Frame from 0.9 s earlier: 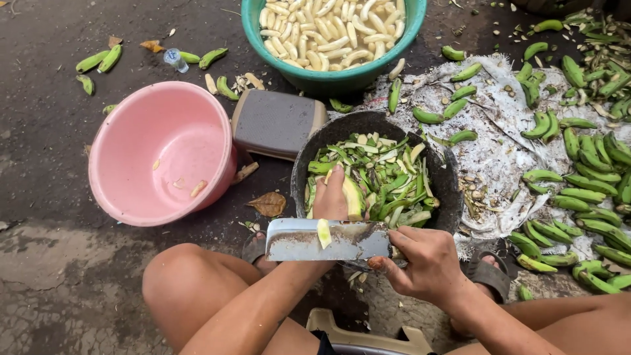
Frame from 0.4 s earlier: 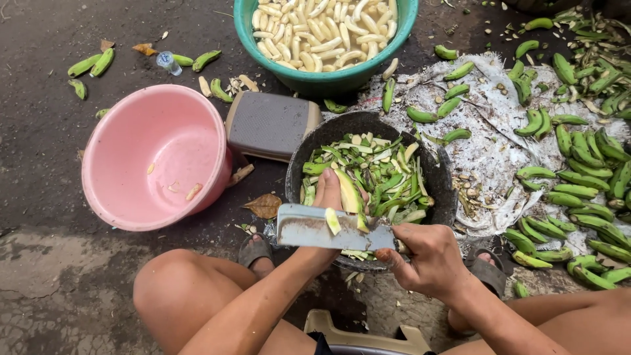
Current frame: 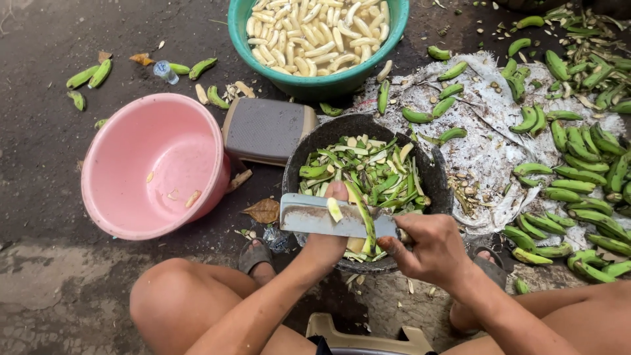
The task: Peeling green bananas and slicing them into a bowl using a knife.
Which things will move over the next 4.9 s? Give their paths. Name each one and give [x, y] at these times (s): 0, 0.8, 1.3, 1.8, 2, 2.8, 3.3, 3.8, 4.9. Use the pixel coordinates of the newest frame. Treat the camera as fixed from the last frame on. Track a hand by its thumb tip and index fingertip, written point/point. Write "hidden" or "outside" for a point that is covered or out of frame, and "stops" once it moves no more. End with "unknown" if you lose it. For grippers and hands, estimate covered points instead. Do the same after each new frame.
cleaver knife: [344, 219] [346, 217] [358, 199] [325, 239] [338, 224] [345, 220] [350, 201] [352, 196] [337, 229]
banana being peeled: [357, 225] [351, 229] [328, 207] [340, 200] [342, 198] [353, 227] [355, 231] [352, 228] [342, 199]
left hand: [344, 182]/[352, 194] [336, 188]/[360, 217] [310, 175]/[341, 191] [316, 174]/[353, 198] [320, 181]/[353, 206] [345, 186]/[360, 211] [363, 201]/[386, 201] [348, 185]/[370, 214] [317, 178]/[356, 199]
right hand: [379, 239]/[404, 253] [380, 234]/[413, 246] [384, 232]/[378, 255] [363, 259]/[387, 252] [380, 248]/[399, 251] [385, 242]/[399, 250] [390, 229]/[405, 242] [386, 222]/[414, 246] [378, 255]/[398, 261]

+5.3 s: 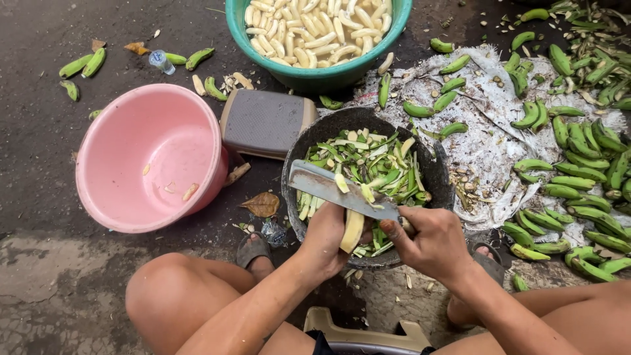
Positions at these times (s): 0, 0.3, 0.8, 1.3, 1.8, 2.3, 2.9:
cleaver knife: [348, 193] [347, 215] [397, 159] [414, 142] [413, 169] [495, 126] [498, 126]
banana being peeled: [354, 223] [356, 225] [364, 250] [319, 17] hidden hidden hidden
left hand: [335, 179]/[362, 205] [349, 183]/[353, 210] [371, 230]/[378, 238] [321, 133]/[331, 137] [358, 177]/[363, 180] [358, 221]/[341, 184] [394, 244]/[401, 212]
right hand: [383, 227]/[408, 242] [389, 242]/[419, 251] [421, 197]/[423, 239] [443, 184]/[414, 210] [443, 191]/[393, 232] [475, 179]/[439, 196] [474, 189]/[451, 216]

